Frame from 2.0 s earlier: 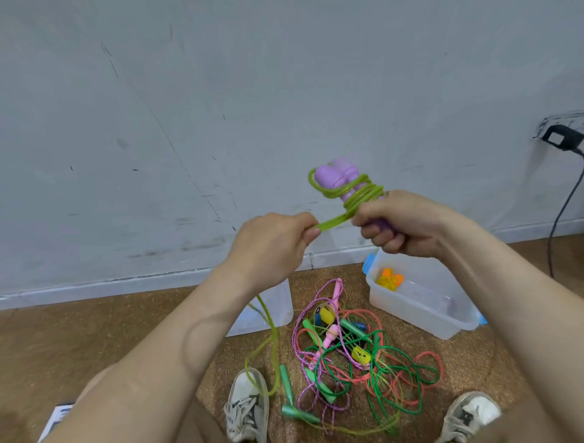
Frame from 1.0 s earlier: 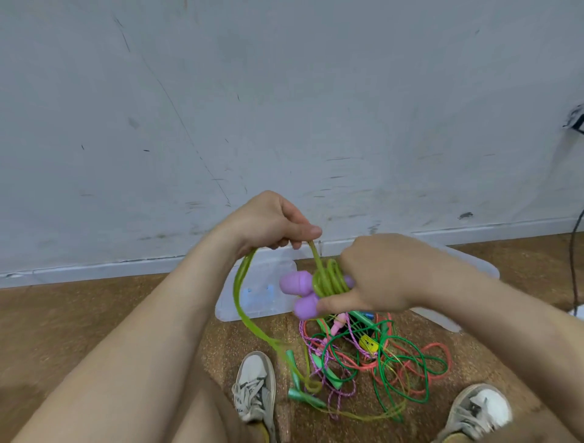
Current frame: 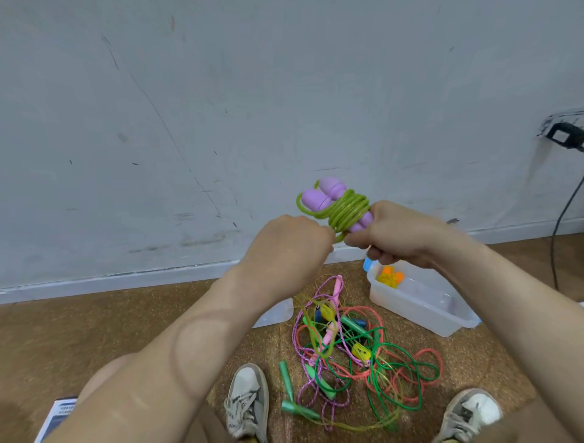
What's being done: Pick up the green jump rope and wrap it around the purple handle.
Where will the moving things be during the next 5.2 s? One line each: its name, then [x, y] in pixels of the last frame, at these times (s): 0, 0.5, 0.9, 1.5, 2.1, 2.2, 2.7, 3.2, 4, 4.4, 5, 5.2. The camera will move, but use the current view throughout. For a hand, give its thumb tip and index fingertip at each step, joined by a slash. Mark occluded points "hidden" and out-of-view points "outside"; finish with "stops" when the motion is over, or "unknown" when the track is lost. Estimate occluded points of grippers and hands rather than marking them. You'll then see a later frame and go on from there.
green jump rope with purple handles: [347, 211] [312, 290] [320, 279] [337, 207] [328, 220] [330, 220] [298, 289] [330, 223] [338, 227] [324, 256] [325, 259] [346, 261]
left hand: [328, 237]/[320, 242] [328, 285]/[317, 263] [321, 238]/[331, 255] [330, 238]/[338, 251] [309, 261]/[309, 260] [317, 261]/[320, 259] [303, 272]/[292, 261] [305, 231]/[302, 235] [300, 259]/[304, 257] [309, 247]/[308, 241] [329, 251]/[315, 244] [349, 276]/[340, 264]
right hand: [349, 242]/[357, 234] [328, 278]/[321, 271] [332, 280]/[356, 272] [345, 237]/[356, 244] [336, 234]/[351, 236] [337, 233]/[354, 237] [314, 276]/[316, 274] [325, 250]/[350, 252] [358, 232]/[361, 236] [340, 256]/[346, 254] [318, 302]/[310, 224] [344, 285]/[331, 272]

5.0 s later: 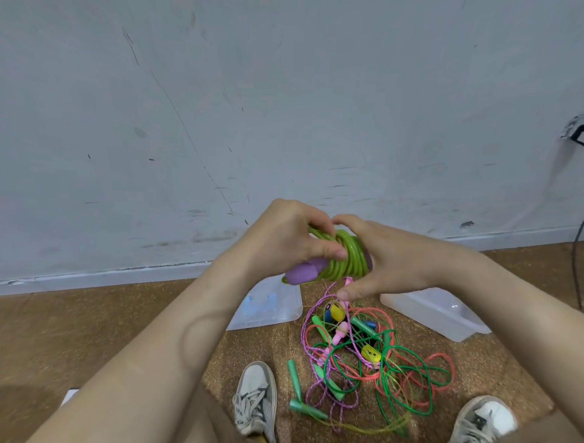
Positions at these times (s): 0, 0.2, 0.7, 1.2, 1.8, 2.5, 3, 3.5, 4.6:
green jump rope with purple handles: [343, 258] [365, 261] [346, 236] [340, 221] [333, 224] [350, 215] [353, 212] [350, 208] [342, 212]
left hand: [348, 250]/[333, 242] [369, 276]/[360, 264] [330, 243]/[322, 235] [319, 238]/[310, 217] [315, 206]/[312, 222] [334, 215]/[335, 205] [339, 209]/[339, 209] [333, 196]/[330, 198] [328, 211]/[323, 196]
right hand: [336, 302]/[327, 223] [365, 284]/[349, 271] [336, 219]/[337, 243] [325, 218]/[332, 219] [316, 222]/[324, 222] [324, 224]/[343, 212] [326, 219]/[348, 206] [324, 215]/[347, 202] [318, 218]/[345, 207]

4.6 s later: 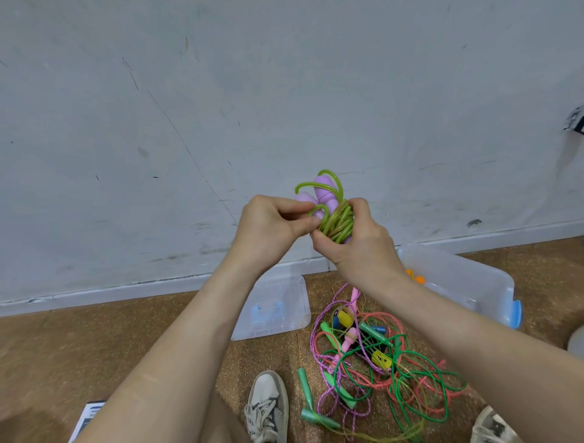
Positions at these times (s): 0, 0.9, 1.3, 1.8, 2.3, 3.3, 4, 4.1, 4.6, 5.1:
green jump rope with purple handles: [336, 220] [324, 234] [323, 233] [329, 234] [318, 228] [332, 225] [342, 249] [344, 250] [348, 265] [339, 251]
left hand: [321, 220]/[316, 206] [306, 238]/[307, 229] [309, 229]/[305, 224] [312, 227]/[307, 223] [293, 219]/[284, 208] [308, 220]/[296, 200] [324, 231]/[315, 228] [322, 229]/[317, 225] [301, 264]/[318, 229] [327, 214]/[314, 215]
right hand: [312, 228]/[339, 215] [301, 248]/[327, 235] [304, 248]/[328, 225] [311, 250]/[328, 227] [303, 244]/[316, 221] [313, 242]/[321, 223] [317, 237]/[322, 240] [319, 237]/[325, 242] [324, 244]/[325, 271] [322, 213]/[296, 232]

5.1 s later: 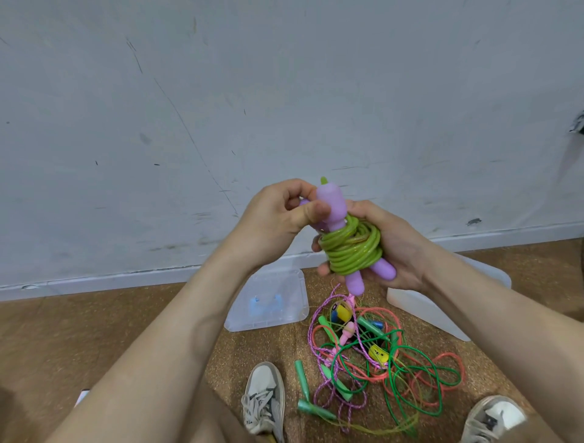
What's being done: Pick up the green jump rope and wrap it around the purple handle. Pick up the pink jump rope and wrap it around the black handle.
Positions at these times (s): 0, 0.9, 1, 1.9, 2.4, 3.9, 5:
green jump rope with purple handles: [349, 245] [364, 243] [365, 243] [378, 263] [362, 229] [445, 279] [431, 290]
pink jump rope with black and yellow handles: [349, 342] [349, 342] [349, 342] [349, 342] [349, 342] [349, 342] [361, 341]
left hand: [340, 207]/[325, 208] [341, 219]/[336, 206] [343, 214]/[343, 196] [361, 229]/[355, 228] [370, 184]/[376, 208] [409, 271]/[426, 274] [372, 320]/[371, 322]
right hand: [333, 206]/[304, 224] [353, 222]/[341, 218] [353, 221]/[341, 214] [360, 233]/[337, 258] [349, 243]/[346, 187] [445, 279]/[445, 288] [385, 341]/[379, 339]

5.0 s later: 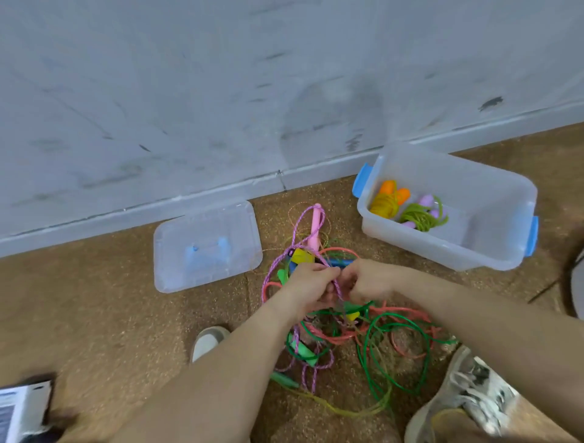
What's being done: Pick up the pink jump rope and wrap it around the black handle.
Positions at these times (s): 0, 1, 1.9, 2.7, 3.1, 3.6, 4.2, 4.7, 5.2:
pink jump rope with black and yellow handles: [327, 294] [97, 359] [159, 303] [137, 306] [247, 212] [207, 291] [275, 232] [298, 224] [241, 302]
right hand: [356, 300]/[347, 301] [177, 69]/[108, 100] outside [22, 280]/[52, 317] unknown

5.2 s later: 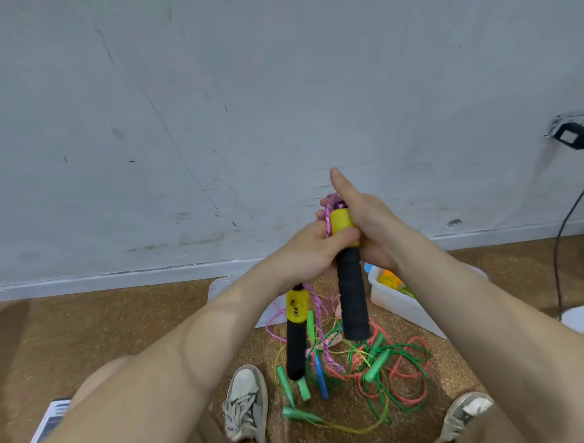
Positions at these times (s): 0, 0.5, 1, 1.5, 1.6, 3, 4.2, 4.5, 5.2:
pink jump rope with black and yellow handles: [333, 279] [309, 250] [306, 252] [324, 242] [327, 239] [316, 233] [342, 196] [339, 204] [298, 268]
left hand: [357, 230]/[349, 251] [268, 162]/[285, 181] [274, 159]/[293, 182] [310, 208]/[314, 215] [302, 206]/[309, 209] [308, 176]/[313, 181] [317, 214]/[313, 227] [333, 221]/[321, 229] [307, 233]/[307, 236]
right hand: [326, 173]/[322, 207] [313, 237]/[302, 224] [282, 255]/[281, 248] [305, 227]/[298, 227] [312, 224]/[305, 223] [306, 242]/[295, 228] [323, 227]/[326, 219] [356, 233]/[357, 211] [348, 268]/[323, 240]

